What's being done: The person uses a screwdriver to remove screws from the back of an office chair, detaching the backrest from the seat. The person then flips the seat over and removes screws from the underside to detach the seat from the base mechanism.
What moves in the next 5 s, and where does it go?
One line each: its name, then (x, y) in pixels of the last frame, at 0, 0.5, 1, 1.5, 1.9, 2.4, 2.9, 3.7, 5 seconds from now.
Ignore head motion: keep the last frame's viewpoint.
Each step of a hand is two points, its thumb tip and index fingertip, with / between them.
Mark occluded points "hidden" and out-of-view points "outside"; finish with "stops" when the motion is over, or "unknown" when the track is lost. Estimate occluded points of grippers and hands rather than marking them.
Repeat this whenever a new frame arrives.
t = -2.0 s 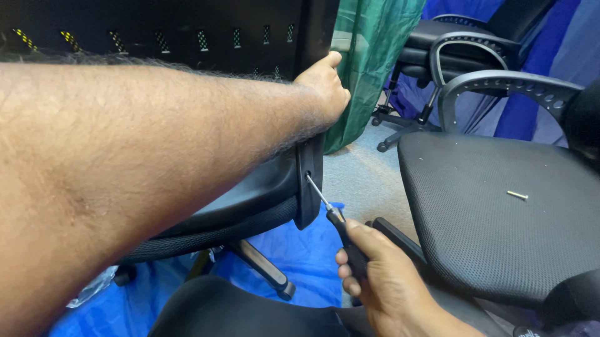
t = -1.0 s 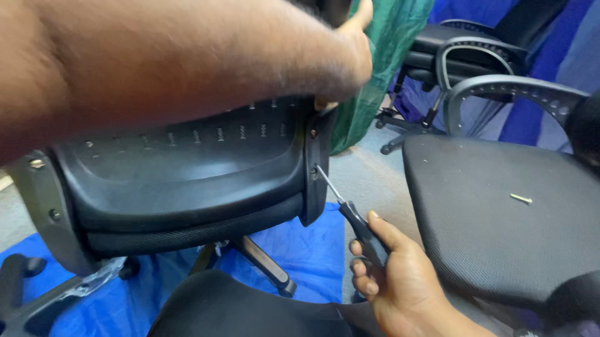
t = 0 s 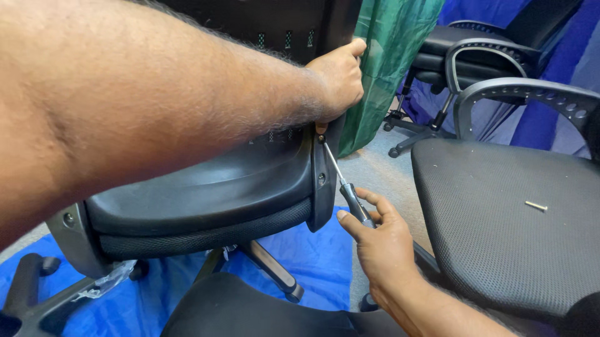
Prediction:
black-handled screwdriver: (352, 198) (357, 191) (362, 173) (359, 177) (366, 171) (364, 180) (363, 187) (355, 196) (345, 256)
black perforated backrest: (244, 23) (244, 33) (242, 38) (243, 37) (239, 34) (225, 37) (225, 37) (220, 39) (211, 39)
left hand: (312, 125)/(325, 93) (313, 124)/(328, 94) (312, 130)/(327, 96) (311, 126)/(325, 95) (309, 128)/(325, 96) (317, 119)/(329, 97) (310, 127)/(328, 95) (311, 128)/(327, 97) (326, 111)/(329, 95)
right hand: (337, 214)/(352, 191) (361, 185)/(352, 191) (383, 160)/(364, 165) (351, 182)/(357, 170) (403, 156)/(351, 170) (400, 163)/(361, 176) (405, 170)/(370, 182) (358, 176)/(345, 185) (339, 232)/(331, 249)

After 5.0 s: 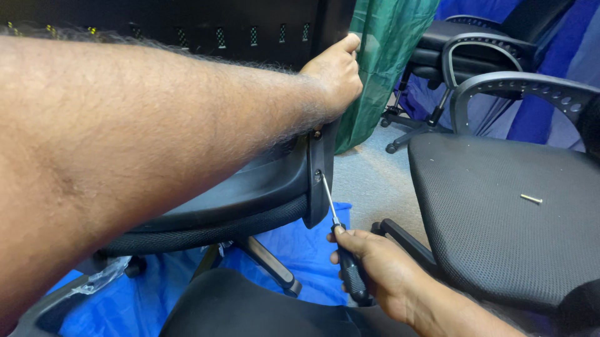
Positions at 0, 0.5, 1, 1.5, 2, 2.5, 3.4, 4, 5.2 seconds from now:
black-handled screwdriver: (344, 251) (341, 249) (347, 233) (349, 237) (344, 236) (342, 238) (333, 246) (336, 243) (331, 233)
right hand: (338, 227)/(330, 244) (332, 224)/(320, 240) (347, 207)/(320, 223) (346, 215)/(337, 231) (333, 207)/(331, 226) (344, 216)/(332, 223) (323, 215)/(320, 218) (336, 215)/(317, 214) (313, 191)/(315, 202)

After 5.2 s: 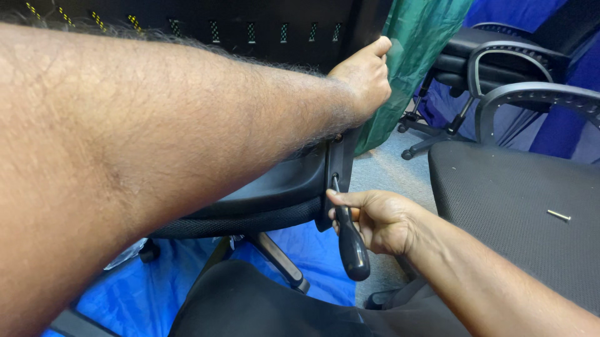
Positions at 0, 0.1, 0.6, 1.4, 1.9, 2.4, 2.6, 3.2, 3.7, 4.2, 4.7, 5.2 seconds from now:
black-handled screwdriver: (348, 236) (351, 234) (355, 240) (374, 239) (367, 247) (281, 235) (259, 235) (239, 292) (249, 269) (258, 251) (264, 267) (262, 282)
black perforated backrest: (234, 33) (235, 35) (229, 38) (231, 34) (191, 103) stops
black office chair seat on wheeled base: (234, 225) (234, 225) (234, 225) (234, 225) (234, 225) (204, 220) (197, 231) (237, 237) (223, 242) (211, 245) (202, 242) (178, 265)
black plastic armrest: (117, 251) (117, 251) (117, 251) (117, 251) (117, 251) (79, 144) (112, 166) (145, 165) (148, 165) (148, 167) (152, 168) (151, 173)
short metal screw: hidden hidden hidden hidden (64, 203) (64, 203) (64, 203) (64, 203) (165, 227) (175, 225) (167, 229) (180, 223)
left hand: (349, 106)/(352, 92) (349, 106)/(352, 92) (352, 104)/(354, 91) (357, 103)/(359, 90) (297, 170)/(297, 143) (135, 184)/(94, 165) (150, 200)/(106, 184) (187, 212)/(159, 183) (194, 209)/(167, 189) (195, 213)/(173, 193) (183, 197)/(191, 197) (184, 198)/(193, 197)
right hand: (332, 193)/(333, 204) (337, 189)/(331, 200) (340, 196)/(335, 202) (339, 194)/(345, 203) (346, 185)/(339, 198) (284, 179)/(265, 186) (263, 176)/(243, 200) (221, 264)/(213, 270) (230, 260)/(231, 263) (246, 268)/(246, 235) (256, 267)/(241, 245) (260, 254)/(248, 288)

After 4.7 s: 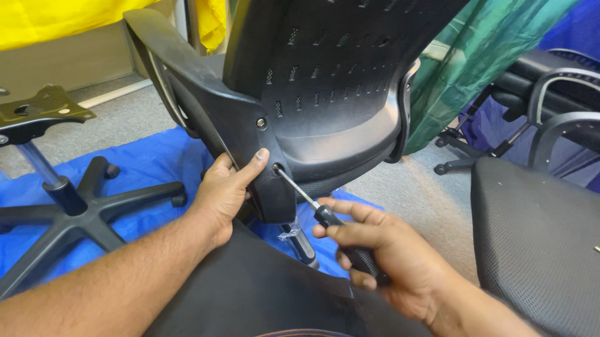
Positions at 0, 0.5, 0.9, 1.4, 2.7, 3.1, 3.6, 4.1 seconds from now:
black-handled screwdriver: (337, 229) (323, 247) (325, 242) (320, 242) (314, 198) (307, 184) stops
black office chair seat on wheeled base: (337, 176) (327, 187) stops
black plastic armrest: (239, 120) (236, 125) (235, 123) (233, 116) (231, 116) (230, 110) stops
left hand: (263, 153)/(260, 157) (264, 155)/(263, 157) (259, 153)/(261, 155) (260, 129)/(247, 132) (254, 122)/(222, 107) (256, 119)/(224, 104) (260, 122)/(225, 103) (259, 124)/(231, 109)
right hand: (334, 227)/(315, 207) (325, 220)/(309, 250) (324, 209)/(304, 224) (308, 197)/(288, 214) (310, 183)/(298, 177) (298, 186)/(300, 171) (298, 199)/(301, 159) (300, 198)/(298, 163)

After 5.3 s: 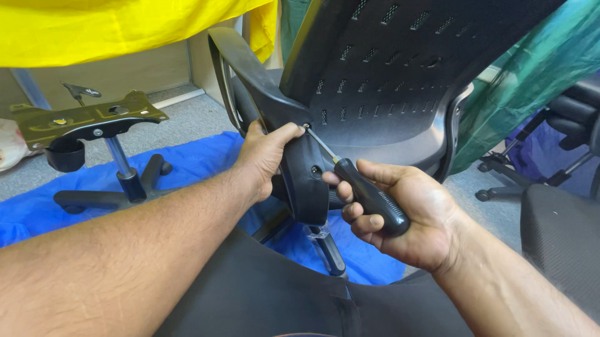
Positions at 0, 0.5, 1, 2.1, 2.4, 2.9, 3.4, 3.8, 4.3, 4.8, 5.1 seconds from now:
black-handled screwdriver: (356, 183) (351, 193) (356, 188) (359, 198) (362, 208) (375, 177) (387, 195) (370, 215) (357, 238) (354, 251) (356, 253)
black perforated backrest: (403, 67) (403, 67) (403, 67) (403, 67) (403, 67) (392, 64) (334, 61) (322, 59) (316, 85) stops
black plastic armrest: (284, 115) (284, 117) (281, 123) (280, 120) (279, 121) (281, 123) (283, 124) (266, 119) (263, 125) (279, 132) (283, 130)
left hand: (302, 128)/(295, 122) (302, 120)/(290, 121) (295, 125)/(278, 123) (292, 117)/(278, 135) (291, 118)/(285, 134) (296, 120)/(291, 130) (293, 127)/(305, 141) (279, 124)/(282, 141) (275, 140)/(277, 152) (300, 169)/(292, 168) (305, 174)/(299, 166)
right hand: (357, 162)/(327, 179) (351, 169)/(333, 179) (346, 158)/(329, 168) (325, 144)/(315, 153) (326, 150)/(322, 156) (363, 108)/(387, 79) (343, 139)/(335, 140) (357, 143)/(344, 139) (339, 169)/(323, 168) (320, 184)/(315, 188) (319, 187)/(323, 184)

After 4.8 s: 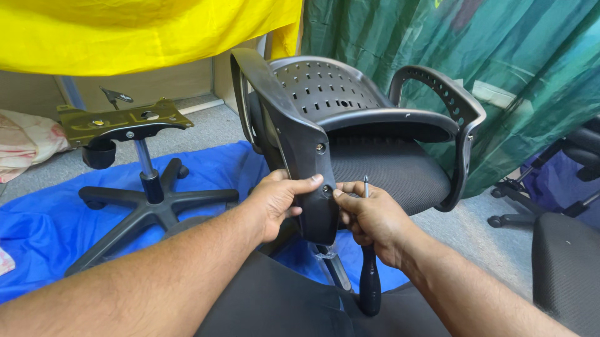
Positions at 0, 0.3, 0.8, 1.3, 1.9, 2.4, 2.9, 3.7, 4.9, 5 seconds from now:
black-handled screwdriver: (368, 257) (370, 259) (372, 260) (355, 211) (352, 204) (388, 241) (391, 244) (373, 237) (386, 239) (390, 241)
black plastic armrest: (300, 142) (304, 141) (306, 144) (306, 142) (308, 144) (305, 143) (282, 155) (282, 157) (268, 155) (257, 150)
short metal screw: (326, 189) (326, 189) (333, 193) (329, 192) (332, 195) (361, 172) (345, 176) (320, 182) stops
left hand: (319, 177)/(311, 176) (323, 182)/(317, 174) (327, 187)/(319, 173) (327, 185)/(320, 171) (327, 185)/(321, 172) (325, 187)/(320, 177) (301, 196)/(295, 192) (276, 148)/(290, 152) (256, 141)/(271, 151) (242, 136)/(259, 152)
right hand: (337, 192)/(332, 195) (336, 195)/(340, 192) (335, 199)/(345, 188) (339, 200)/(336, 193) (337, 200)/(339, 192) (363, 181)/(367, 180) (348, 191)/(351, 191) (340, 179)/(341, 177) (348, 180)/(353, 179) (347, 187)/(351, 186)

